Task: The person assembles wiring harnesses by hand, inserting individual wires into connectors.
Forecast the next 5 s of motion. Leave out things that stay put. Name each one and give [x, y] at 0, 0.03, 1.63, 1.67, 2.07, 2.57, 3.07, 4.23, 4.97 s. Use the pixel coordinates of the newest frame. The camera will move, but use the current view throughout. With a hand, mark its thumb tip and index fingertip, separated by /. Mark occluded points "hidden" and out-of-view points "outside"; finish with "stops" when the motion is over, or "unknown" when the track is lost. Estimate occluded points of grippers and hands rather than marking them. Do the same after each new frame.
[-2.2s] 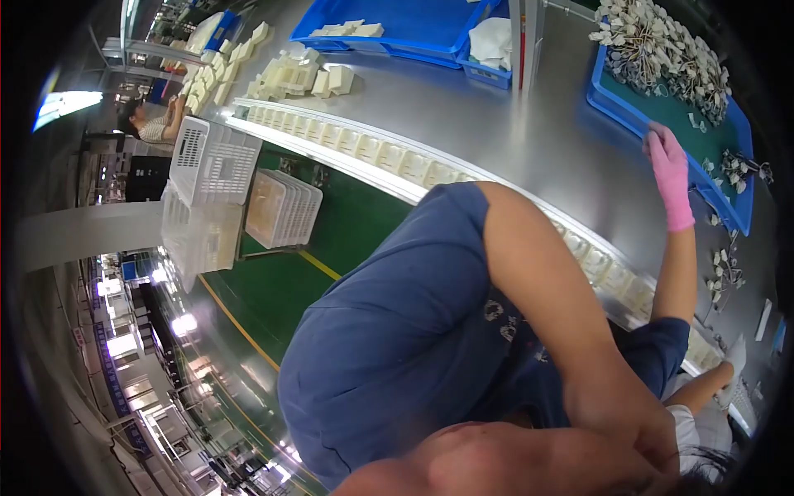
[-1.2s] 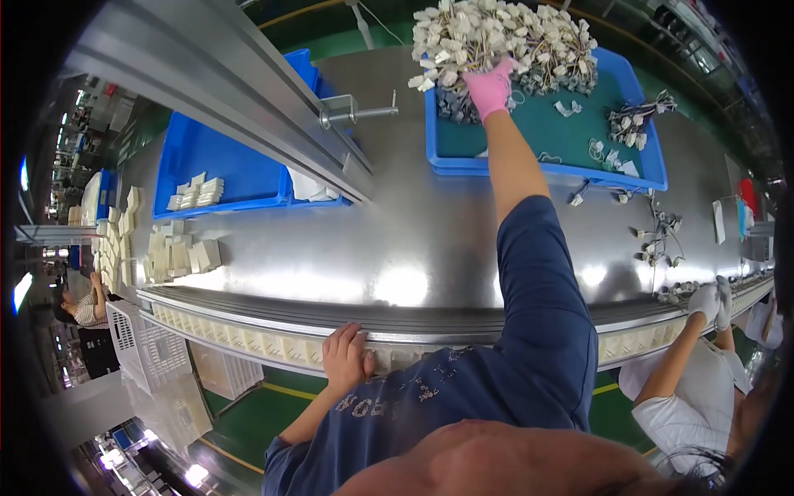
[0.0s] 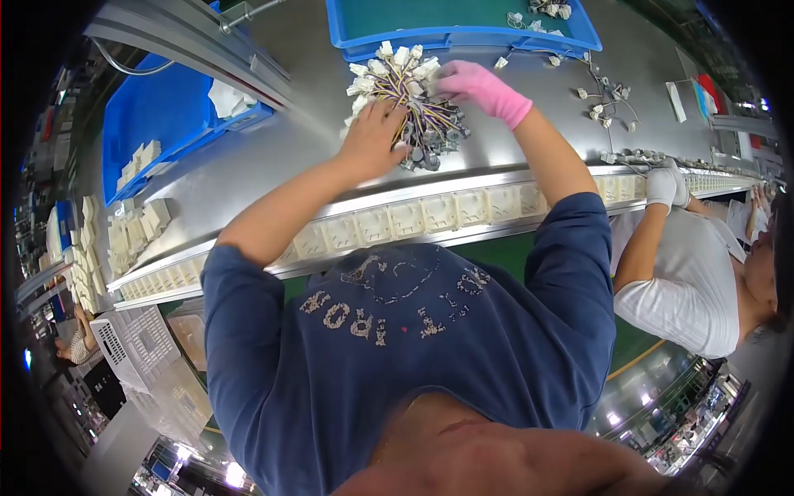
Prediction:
left hand: [400, 136]/[403, 113] [398, 131]/[403, 108] [386, 110]/[394, 98] [386, 109]/[394, 97] [385, 105]/[381, 96] [386, 103]/[380, 95] [354, 75]/[337, 111] [387, 85]/[381, 88] [398, 97]/[395, 87]
right hand: [435, 84]/[436, 77] [441, 84]/[440, 78] [421, 82]/[427, 81] [417, 86]/[425, 85] [403, 97]/[409, 89] [404, 90]/[407, 83] [406, 96]/[402, 91] [388, 98]/[395, 78] [447, 103]/[436, 70]

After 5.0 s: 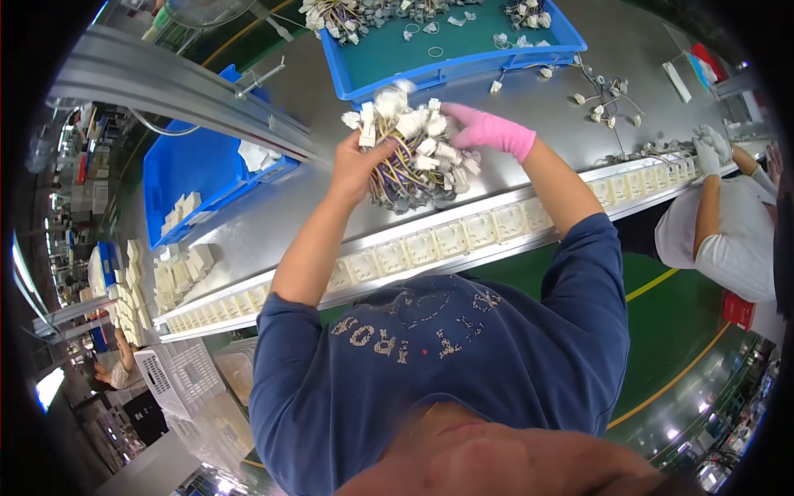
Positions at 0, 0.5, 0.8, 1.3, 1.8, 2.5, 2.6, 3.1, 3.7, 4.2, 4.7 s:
bundle of wire harnesses with white connectors: [409, 149] [406, 132] [432, 133] [438, 133] [434, 147] [465, 119] [473, 113] [469, 117] [454, 145] stops
wire harness with white connector and gray cap: hidden hidden hidden hidden hidden hidden hidden hidden [443, 95] [353, 143] [343, 204]
left hand: [397, 139]/[395, 130] [329, 119]/[334, 118] [346, 125]/[343, 117] [318, 103]/[323, 81] [330, 217]/[327, 205] [363, 117]/[358, 109] [358, 117]/[351, 111] [352, 167]/[340, 153] [428, 148]/[411, 105] [362, 180]/[380, 205] [323, 189]/[349, 172]
right hand: [446, 136]/[432, 107] [491, 92]/[482, 86] [562, 59]/[548, 50] [600, 57]/[597, 51] [510, 106]/[510, 94] [506, 72]/[510, 58] [528, 56]/[531, 50] [510, 39]/[504, 45] [426, 81]/[413, 84] [392, 144]/[391, 109] [346, 222]/[340, 193]

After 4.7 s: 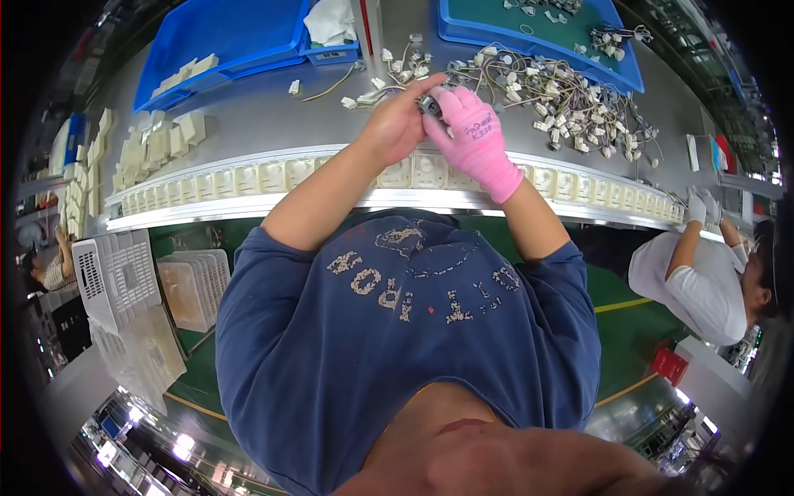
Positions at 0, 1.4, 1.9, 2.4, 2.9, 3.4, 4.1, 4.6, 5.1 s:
wire harness with white connector and gray cap: [429, 104] [432, 142] [451, 135] [460, 156] [466, 140] [462, 151] [477, 149] stops
wire harness with white connector and gray cap: hidden hidden hidden hidden hidden hidden [492, 53] [456, 70] [423, 123]
left hand: [419, 81]/[445, 80] [454, 164]/[455, 150] [448, 166]/[450, 154] [451, 160]/[450, 154] [452, 161]/[451, 155] [451, 162]/[452, 155] [449, 143]/[452, 116] [437, 88]/[435, 113] [419, 102]/[430, 116]
right hand: [427, 123]/[432, 92] [463, 176]/[462, 161] [466, 160]/[462, 139] [473, 169]/[470, 156] [465, 164]/[463, 155] [472, 163]/[471, 155] [510, 34]/[499, 40] [497, 66]/[493, 68] [426, 138]/[433, 118]

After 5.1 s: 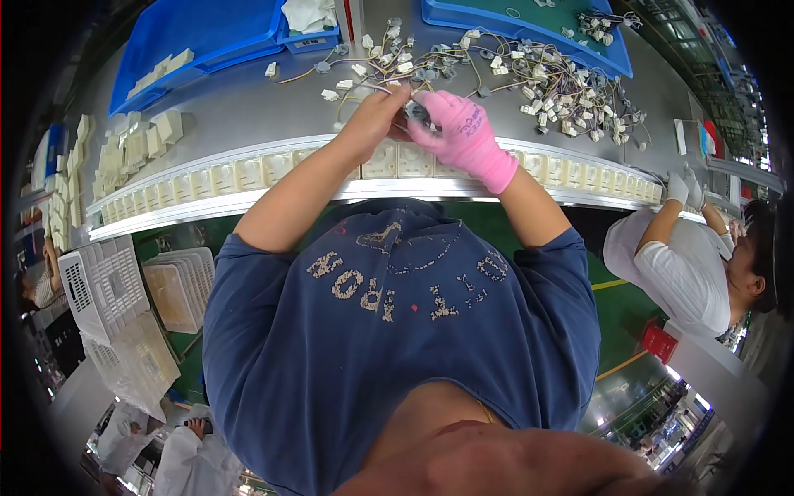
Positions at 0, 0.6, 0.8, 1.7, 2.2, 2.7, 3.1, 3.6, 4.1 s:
wire harness with white connector and gray cap: [409, 109] [392, 126] [394, 132] [400, 117] [417, 141] [425, 139] [416, 142] [424, 141] [433, 141]
left hand: [405, 87]/[416, 101] [404, 151]/[404, 144] [402, 151]/[404, 139] [408, 150]/[410, 139] stops
right hand: [413, 124]/[420, 104] [416, 169]/[417, 151] [416, 167]/[413, 148] [419, 156]/[409, 133] [436, 155]/[431, 142] [440, 139]/[444, 128] [427, 155]/[428, 143] [432, 148]/[433, 136] [420, 82]/[412, 70]

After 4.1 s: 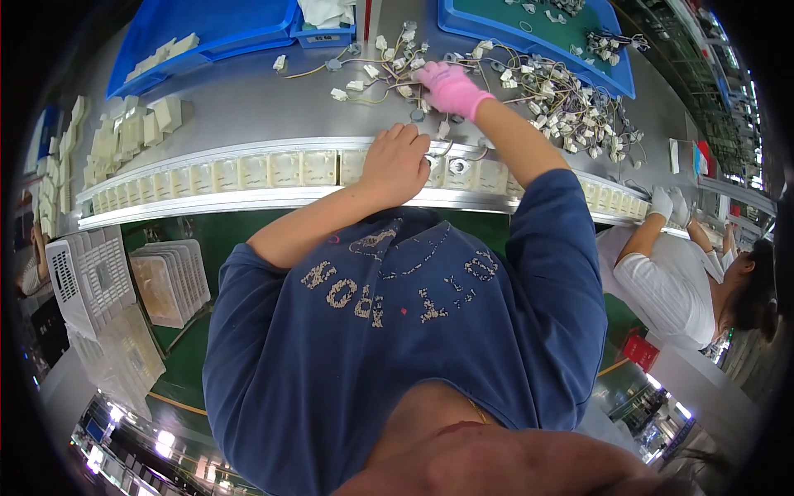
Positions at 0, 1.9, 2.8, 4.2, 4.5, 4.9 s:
wire harness with white connector and gray cap: [416, 82] [364, 142] [393, 149] [408, 144] stops
wire harness with white connector and gray cap: hidden hidden hidden hidden [406, 94] [451, 52]
left hand: [419, 159]/[420, 151] [383, 154]/[386, 145] [389, 154]/[387, 148] [390, 155]/[390, 148] [386, 152]/[387, 147] [387, 118]/[384, 92]
right hand: [428, 88]/[421, 75] [400, 172]/[392, 149] [411, 155]/[410, 141] [428, 87]/[422, 72] [409, 99]/[414, 90] [450, 42]/[447, 49]

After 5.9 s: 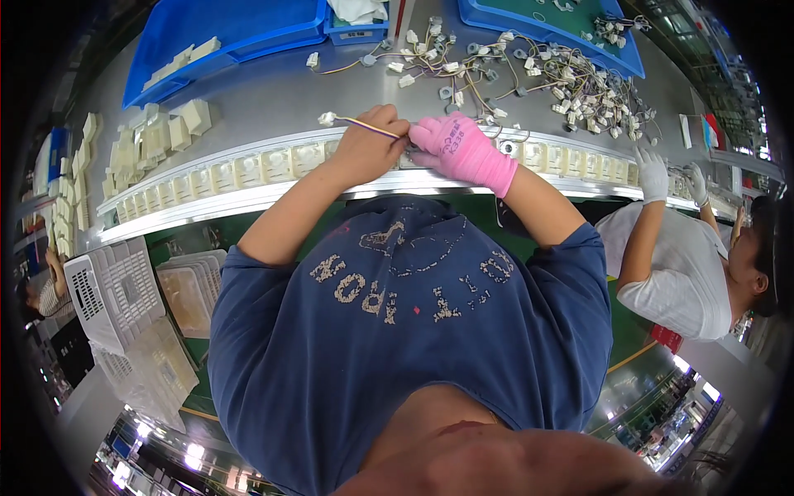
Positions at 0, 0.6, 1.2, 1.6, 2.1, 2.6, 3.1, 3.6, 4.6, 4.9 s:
wire harness with white connector and gray cap: [370, 126] [388, 129] [392, 129] [414, 126] [418, 133] [421, 134] [421, 129] [383, 143] stops
wire harness with white connector and gray cap: hidden hidden hidden hidden hidden hidden hidden [443, 49] [407, 16] [368, 71]
left hand: [405, 139]/[402, 135] [407, 143]/[408, 134] [406, 143]/[409, 133] [404, 146]/[404, 140] [412, 138]/[407, 132] [411, 137]/[410, 132] [408, 142]/[410, 134] [409, 143]/[409, 137] [414, 71]/[416, 74] [372, 75]/[402, 88]
right hand: [414, 156]/[421, 139] [420, 155]/[418, 138] [420, 159]/[417, 141] [428, 141]/[415, 121] [434, 141]/[436, 128] [429, 140]/[427, 130] [423, 126]/[422, 118] [449, 49]/[451, 45] outside [398, 86]/[411, 63]

